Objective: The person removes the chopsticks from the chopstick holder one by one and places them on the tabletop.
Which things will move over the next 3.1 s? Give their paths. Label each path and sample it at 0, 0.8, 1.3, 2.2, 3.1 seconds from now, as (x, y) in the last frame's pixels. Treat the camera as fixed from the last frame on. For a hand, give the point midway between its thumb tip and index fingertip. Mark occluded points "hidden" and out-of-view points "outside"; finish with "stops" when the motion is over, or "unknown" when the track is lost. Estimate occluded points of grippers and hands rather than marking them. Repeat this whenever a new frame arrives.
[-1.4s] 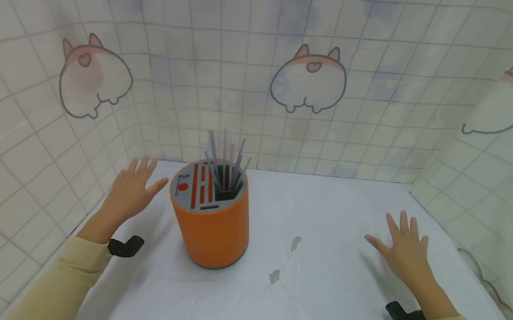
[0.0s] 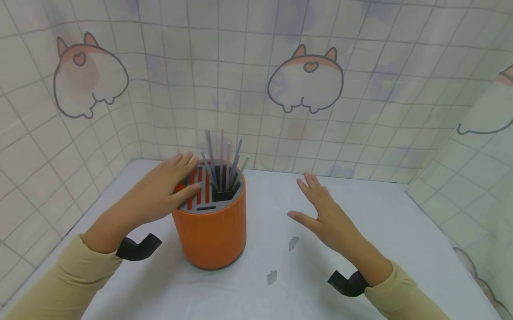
light green chopstick: (240, 173) (240, 173) (240, 173) (260, 153) (295, 170)
right hand: (291, 195) (252, 174) (243, 171) (271, 133) (303, 132)

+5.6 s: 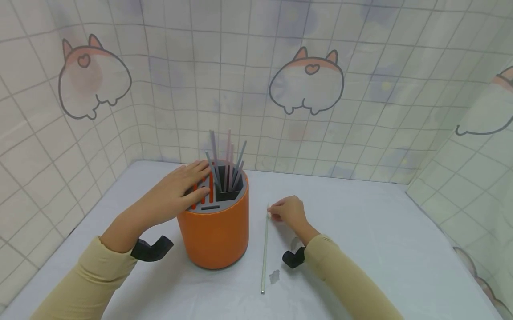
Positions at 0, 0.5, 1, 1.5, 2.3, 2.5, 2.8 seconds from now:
purple chopstick: (237, 176) (237, 176) (237, 176) (237, 177) (258, 159) (274, 145) (298, 133)
right hand: (267, 207) (260, 178) (248, 172) (238, 169) (273, 133) (290, 120) (320, 105)

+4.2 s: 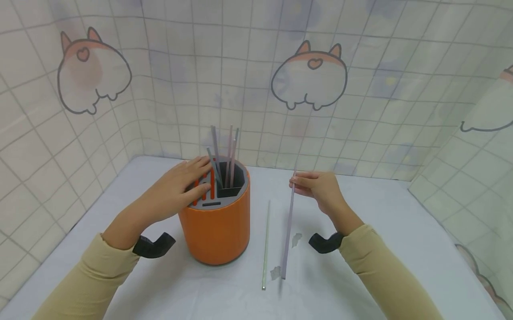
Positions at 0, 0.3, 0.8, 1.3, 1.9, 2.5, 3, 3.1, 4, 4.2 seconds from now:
purple chopstick: (289, 223) (288, 230) (283, 241) (281, 243) stops
light blue chopstick: (234, 156) (234, 156) (234, 156) (234, 156) (234, 156) (234, 156) (234, 156) (234, 156) (239, 150) (246, 142)
right hand: (291, 177) (290, 184) (283, 197) (280, 202) (283, 205) (271, 170) (248, 147) (244, 146) (241, 135) (251, 122)

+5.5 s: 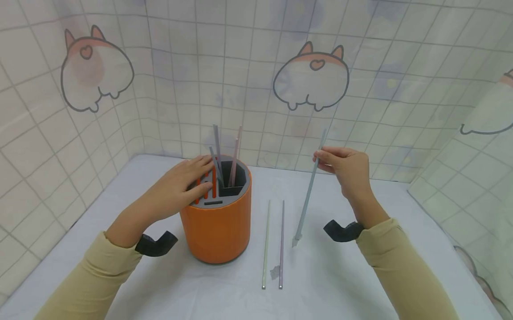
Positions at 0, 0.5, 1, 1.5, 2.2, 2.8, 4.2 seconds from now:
light blue chopstick: (311, 185) (302, 229) (297, 243) (295, 245) (297, 249) stops
pink chopstick: (234, 164) (234, 164) (234, 164) (234, 164) (234, 164) (235, 164) (326, 157)
right hand: (313, 151) (301, 191) (295, 207) (295, 210) (256, 163) (234, 156) (334, 133)

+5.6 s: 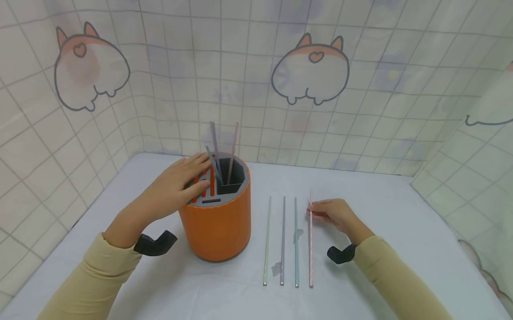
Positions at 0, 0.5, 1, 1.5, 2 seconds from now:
pink chopstick: (311, 239) (309, 242) (309, 249) stops
right hand: (306, 204) (307, 207) (273, 162) (240, 143) (234, 134)

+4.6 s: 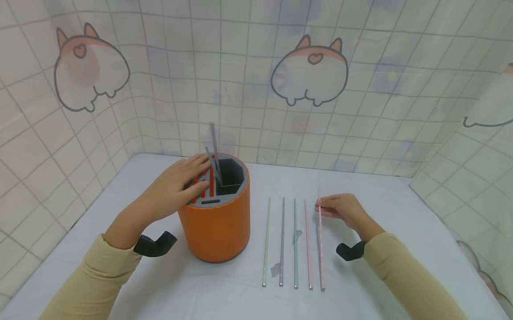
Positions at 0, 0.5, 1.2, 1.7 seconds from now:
pink chopstick: (321, 239) (318, 245) (319, 255) (319, 255)
right hand: (315, 200) (313, 207) (283, 174) (235, 165)

